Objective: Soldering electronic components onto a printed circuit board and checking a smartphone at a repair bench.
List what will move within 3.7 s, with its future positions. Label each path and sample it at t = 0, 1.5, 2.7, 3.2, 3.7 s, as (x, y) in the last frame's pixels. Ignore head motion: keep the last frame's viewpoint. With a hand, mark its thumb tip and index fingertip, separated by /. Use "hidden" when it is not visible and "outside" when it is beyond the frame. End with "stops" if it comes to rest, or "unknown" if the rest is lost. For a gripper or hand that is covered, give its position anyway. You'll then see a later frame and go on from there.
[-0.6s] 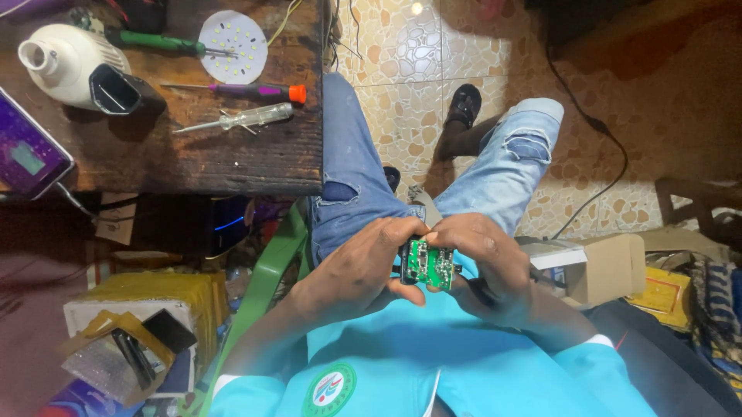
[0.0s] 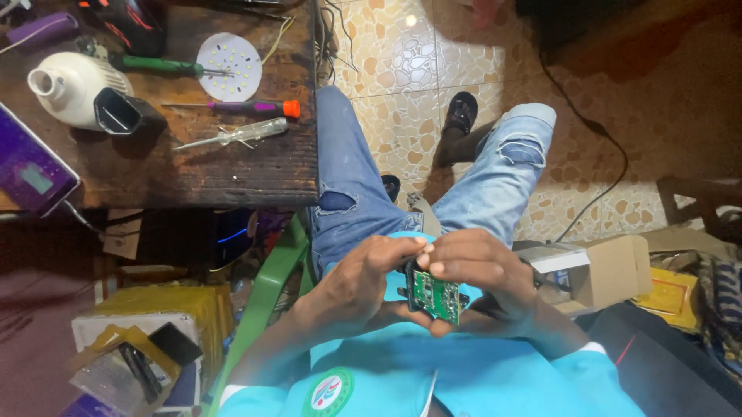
green circuit board with black charger plug base: (434, 294) (416, 256) (422, 249) (439, 244) (475, 243)
left hand: (432, 324)/(418, 241) (376, 239)/(418, 242) (385, 253)/(407, 232) (441, 281)/(422, 211) (465, 280)/(459, 205)
right hand: (427, 338)/(430, 270) (444, 265)/(432, 229) (435, 250)/(424, 229) (450, 269)/(445, 211) (480, 274)/(486, 212)

